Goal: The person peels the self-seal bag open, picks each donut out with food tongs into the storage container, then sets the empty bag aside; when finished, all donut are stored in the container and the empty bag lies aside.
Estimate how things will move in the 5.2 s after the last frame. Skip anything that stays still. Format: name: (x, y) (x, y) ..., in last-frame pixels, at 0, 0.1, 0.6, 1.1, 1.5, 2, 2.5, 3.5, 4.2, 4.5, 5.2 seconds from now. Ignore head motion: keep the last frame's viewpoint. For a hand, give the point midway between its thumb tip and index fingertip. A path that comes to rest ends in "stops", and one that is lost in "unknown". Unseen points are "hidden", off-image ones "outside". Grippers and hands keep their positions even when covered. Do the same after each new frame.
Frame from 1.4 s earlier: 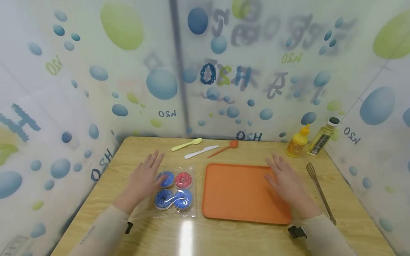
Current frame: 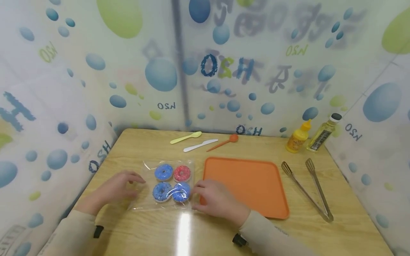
right hand: (188, 202) (186, 205) (183, 207) (182, 207) (184, 206) (190, 203) (195, 199) (182, 182) (184, 186) (189, 183) (200, 183)

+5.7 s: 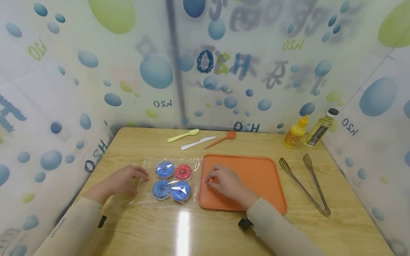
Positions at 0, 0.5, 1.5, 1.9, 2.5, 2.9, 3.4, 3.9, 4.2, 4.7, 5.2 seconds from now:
clear plastic self-seal bag: (168, 182) (171, 181) (173, 180) (173, 181) (176, 181) stops
left hand: (140, 187) (142, 185) (150, 176) (168, 177) (177, 176) (178, 175) (178, 170) (174, 167) stops
right hand: (202, 184) (207, 186) (200, 183) (201, 184) (201, 185) (200, 185) (200, 184) (200, 185) (204, 182) (235, 177) (274, 177)

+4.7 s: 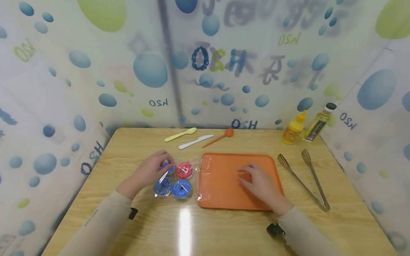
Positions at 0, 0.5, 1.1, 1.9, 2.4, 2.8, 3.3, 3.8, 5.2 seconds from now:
metal food tongs: (307, 182) (307, 182) (306, 178) (306, 175) (290, 170) (258, 174) (233, 179) (221, 177) (213, 174)
right hand: (233, 176) (273, 174) (301, 178) (309, 181) (293, 178) (263, 181) (240, 183) (227, 181) (218, 177)

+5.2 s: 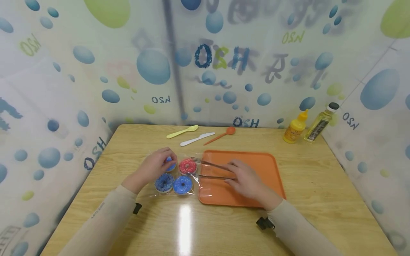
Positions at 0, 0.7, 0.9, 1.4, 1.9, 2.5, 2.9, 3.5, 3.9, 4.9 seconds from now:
metal food tongs: (215, 171) (243, 175) (255, 173) (279, 172) (287, 175) (282, 173) (255, 173) (228, 177) (222, 177) (210, 182)
red sprinkled donut: (188, 167) (214, 166) (225, 162) (250, 160) (258, 162) stops
right hand: (219, 174) (248, 179) (259, 178) (283, 179) (291, 181) (285, 178) (261, 178) (236, 180) (228, 179) (215, 181)

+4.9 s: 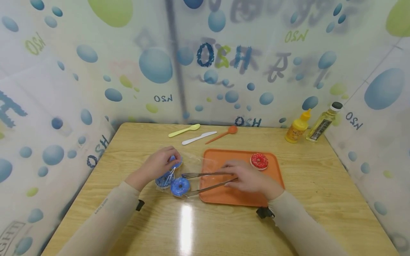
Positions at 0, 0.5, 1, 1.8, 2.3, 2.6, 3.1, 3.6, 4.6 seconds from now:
metal food tongs: (211, 181) (214, 180) (231, 176) (255, 164) (256, 167) (256, 168) (256, 166) (236, 177) (207, 173)
blue sprinkled donut: (181, 187) (183, 184) (198, 172) (225, 152) (228, 158) stops
right hand: (216, 180) (219, 181) (235, 178) (259, 170) (261, 173) (261, 174) (260, 173) (241, 182) (211, 175)

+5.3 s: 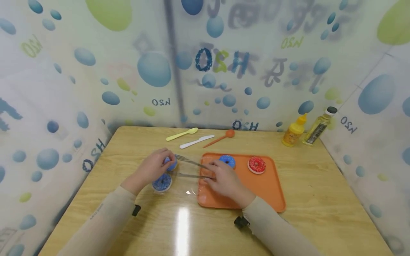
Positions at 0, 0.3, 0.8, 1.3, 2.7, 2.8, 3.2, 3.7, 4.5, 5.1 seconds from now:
metal food tongs: (198, 171) (197, 170) (201, 172) (213, 176) (277, 182) (282, 183) (294, 189) (296, 193) (262, 184) (232, 180)
blue sprinkled donut: (170, 164) (170, 163) (173, 165) (181, 169) (241, 173) (245, 174) (255, 183) (257, 187) stops
right hand: (199, 173) (199, 172) (203, 174) (215, 179) (284, 185) (289, 186) (299, 191) (302, 194) (267, 187) (238, 184)

